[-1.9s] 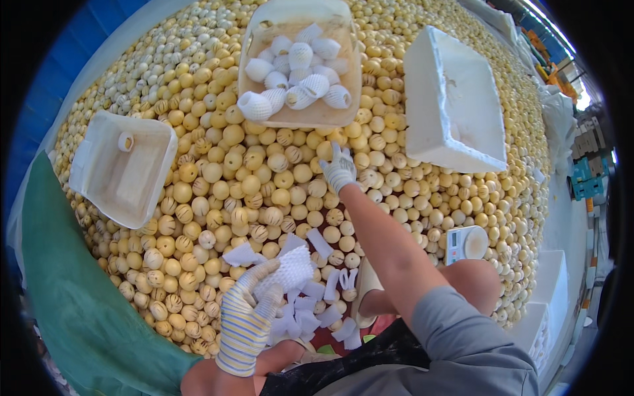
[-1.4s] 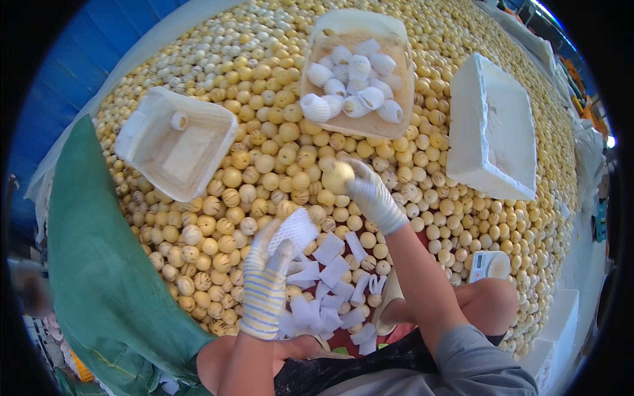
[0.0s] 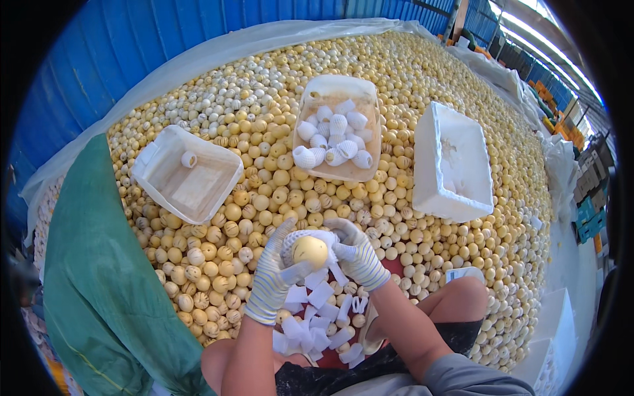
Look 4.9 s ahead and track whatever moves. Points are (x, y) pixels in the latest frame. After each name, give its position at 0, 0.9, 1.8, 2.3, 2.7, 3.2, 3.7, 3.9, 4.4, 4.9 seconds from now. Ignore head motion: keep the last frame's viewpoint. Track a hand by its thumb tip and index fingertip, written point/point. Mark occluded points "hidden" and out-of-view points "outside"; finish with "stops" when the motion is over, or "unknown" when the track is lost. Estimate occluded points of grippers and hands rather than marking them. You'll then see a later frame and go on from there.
white foam net sleeve: (315, 241) (325, 162) hidden hidden hidden hidden hidden hidden hidden hidden
yellow pepino melon: (310, 252) (325, 162) hidden hidden hidden hidden hidden hidden hidden hidden
white foam net sleeve: hidden hidden (308, 253) (305, 243) (293, 251) (282, 239) (298, 237) (320, 235) (315, 252) (317, 239)
yellow pepino melon: hidden hidden hidden hidden hidden hidden (297, 252) (304, 248) (303, 254) (317, 240)
left hand: (312, 265)/(296, 222) (279, 255)/(264, 241) (299, 254)/(284, 232) (287, 246)/(270, 226) (294, 257)/(282, 235) (277, 259)/(271, 233) (308, 264)/(287, 235) (308, 257)/(293, 228) (313, 265)/(290, 235) (304, 260)/(288, 244)
right hand: (331, 246)/(325, 222) (350, 179)/(337, 179) (323, 255)/(320, 248) (317, 242)/(316, 231) (309, 244)/(305, 239) (331, 263)/(332, 264) (309, 245)/(301, 262) (349, 227)/(334, 227) (324, 250)/(325, 227) (319, 239)/(320, 230)

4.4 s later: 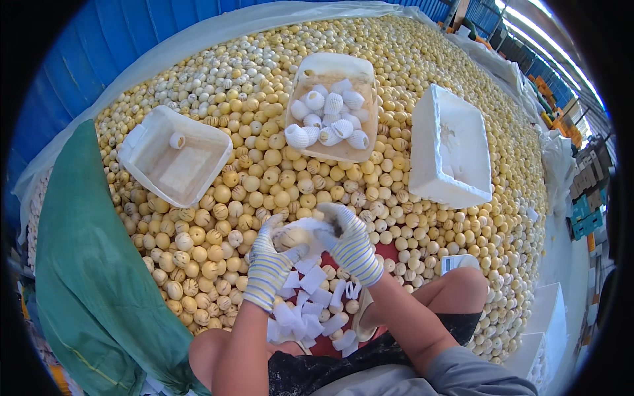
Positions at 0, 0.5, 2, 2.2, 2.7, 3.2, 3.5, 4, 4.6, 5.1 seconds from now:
white foam net sleeve: (308, 236) (310, 222) (344, 149) stops
yellow pepino melon: (295, 238) (310, 223) hidden hidden hidden hidden hidden hidden hidden hidden
white foam net sleeve: hidden hidden (275, 248) (272, 251) (281, 243) (275, 251) (286, 262) (261, 238) (300, 214) (307, 234)
yellow pepino melon: hidden hidden hidden hidden hidden hidden hidden (324, 201) (289, 224) (290, 233)
left hand: (306, 249)/(281, 217) (296, 243)/(280, 227) (267, 247)/(253, 226) (269, 242)/(263, 235) (277, 242)/(268, 222) (285, 250)/(274, 227) (287, 250)/(280, 232) (270, 244)/(257, 217) (296, 236)/(277, 209) (288, 242)/(284, 216)
right hand: (318, 233)/(320, 209) (313, 222)/(313, 212) (288, 259)/(291, 243) (284, 265)/(287, 250) (297, 253)/(294, 238) (289, 249)/(282, 238) (323, 207)/(323, 199) (324, 197)/(324, 202) (332, 206)/(316, 216) (316, 227)/(309, 207)

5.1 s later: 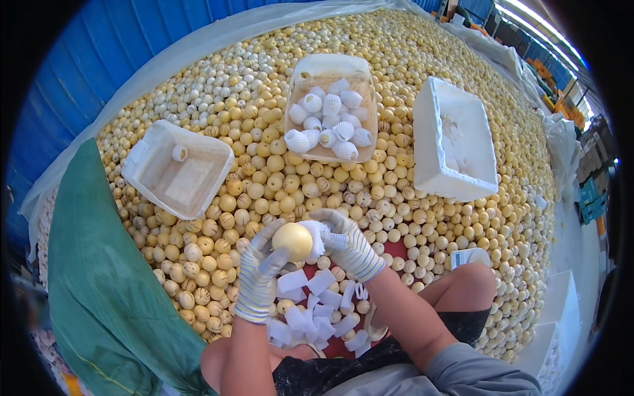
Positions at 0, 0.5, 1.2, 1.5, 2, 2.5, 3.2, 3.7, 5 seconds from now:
white foam net sleeve: (314, 239) (278, 247) (323, 118) stops
yellow pepino melon: (292, 242) (275, 245) hidden hidden hidden hidden hidden hidden hidden
white foam net sleeve: hidden hidden hidden (323, 262) (305, 245) (293, 271) (268, 256) (294, 228) (295, 209)
yellow pepino melon: hidden hidden hidden hidden hidden hidden (366, 197) (296, 246) (286, 212)
left hand: (291, 251)/(286, 225) (286, 250)/(266, 227) (280, 240)/(267, 228) (279, 248)/(268, 232) (290, 257)/(279, 230) (300, 263)/(297, 252) (290, 254)/(281, 229) (308, 253)/(283, 225) (269, 242)/(249, 229)
right hand: (319, 234)/(311, 214) (291, 264)/(283, 222) (323, 272)/(322, 263) (329, 266)/(332, 258) (315, 242)/(307, 239) (304, 243)/(301, 243) (370, 191)/(368, 194) (313, 232)/(306, 242) (285, 211)/(278, 209)

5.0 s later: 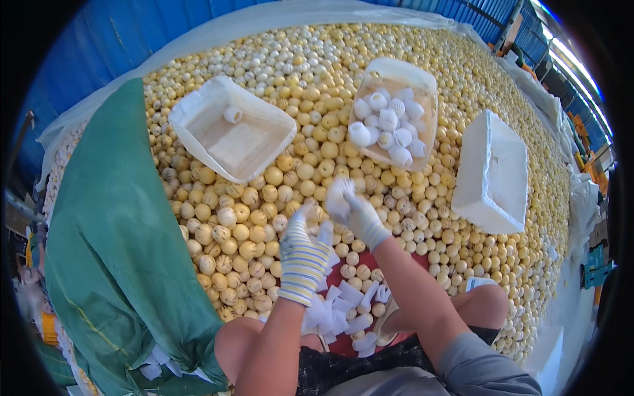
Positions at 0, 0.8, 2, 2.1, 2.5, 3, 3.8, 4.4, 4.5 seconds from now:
white foam net sleeve: (340, 198) (205, 131) stops
white foam net sleeve: hidden (320, 241) (322, 258) (338, 247) (346, 240) (345, 232) (366, 225) (359, 216) (395, 157)
yellow pepino melon: hidden hidden hidden hidden (358, 200) (361, 209) (362, 240) (363, 215) (398, 156)
left hand: (331, 222)/(309, 204) (310, 229)/(303, 210) (322, 250)/(324, 235) (329, 244)/(330, 230) (339, 241)/(338, 230) (342, 219)/(330, 214) (374, 255)/(351, 206) (348, 235)/(327, 215) (340, 230)/(320, 209)
right hand: (340, 197)/(332, 193) (331, 250)/(329, 243) (325, 256)/(322, 249) (348, 243)/(348, 242) (356, 200)/(370, 191) (364, 221)/(366, 193) (381, 234)/(386, 209) (370, 210)/(366, 197) (409, 163)/(398, 159)

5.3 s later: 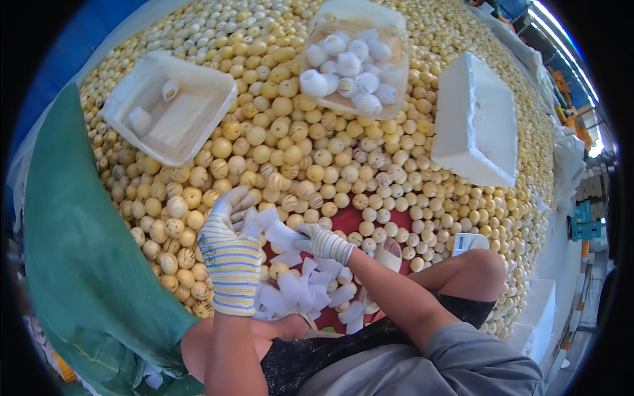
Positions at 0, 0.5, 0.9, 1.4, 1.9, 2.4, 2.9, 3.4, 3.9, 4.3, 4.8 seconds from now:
white foam net sleeve: (284, 236) (290, 224) (305, 208) (297, 212) (298, 209) (315, 228) (350, 202) (292, 203) (364, 84) hidden hidden
yellow pepino melon: hidden hidden hidden hidden (366, 157) (305, 204) (331, 220) (285, 204) (364, 84) hidden hidden
left hand: (256, 208)/(241, 190) (277, 224)/(264, 194) (299, 223)/(287, 183) (293, 219)/(287, 197) (293, 215)/(285, 195) (301, 198)/(295, 185) (335, 249)/(314, 178) (305, 206)/(276, 182) (301, 213)/(282, 189) (308, 216)/(292, 194) (298, 220)/(283, 193)
right hand: (295, 245)/(295, 238) (303, 228)/(304, 210) (314, 214)/(313, 200) (315, 186)/(317, 180) (363, 160)/(369, 151) (312, 218)/(313, 182) (361, 207)/(327, 175) (317, 235)/(326, 188) (391, 110)/(375, 106) (350, 255)/(350, 247) (327, 215)/(321, 201)

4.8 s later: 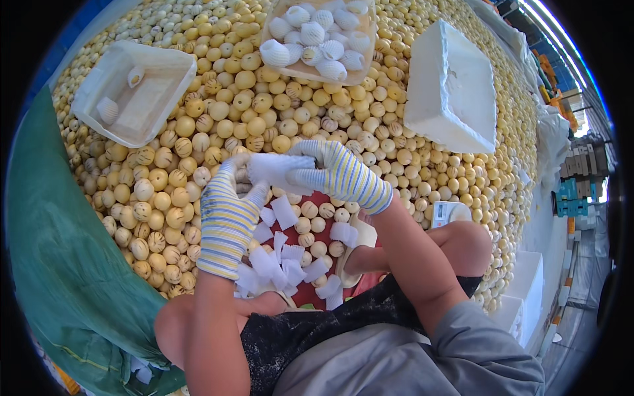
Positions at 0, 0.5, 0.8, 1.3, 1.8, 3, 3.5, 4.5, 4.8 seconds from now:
white foam net sleeve: (279, 171) (269, 180) (265, 175) (259, 172) (303, 172) (353, 15) hidden hidden hidden
yellow pepino melon: hidden hidden hidden (301, 151) (279, 177) hidden hidden hidden hidden
white foam net sleeve: hidden hidden (288, 206) (288, 206) (288, 206) (288, 206) (277, 193) (279, 176) (291, 158)
left hand: (264, 185)/(249, 158) (276, 191)/(261, 154) (255, 185)/(249, 157) (256, 174)/(243, 157) (274, 184)/(260, 139) (265, 181)/(247, 157) (249, 183)/(241, 158) (255, 196)/(251, 175) (262, 189)/(259, 171)
right hand: (292, 177)/(288, 164) (279, 172)/(267, 167) (308, 203)/(306, 192) (299, 172)/(297, 139) (269, 201)/(266, 160) (331, 108)/(330, 105) (291, 201)/(291, 189) (284, 181)/(287, 179) (326, 175)/(335, 169)

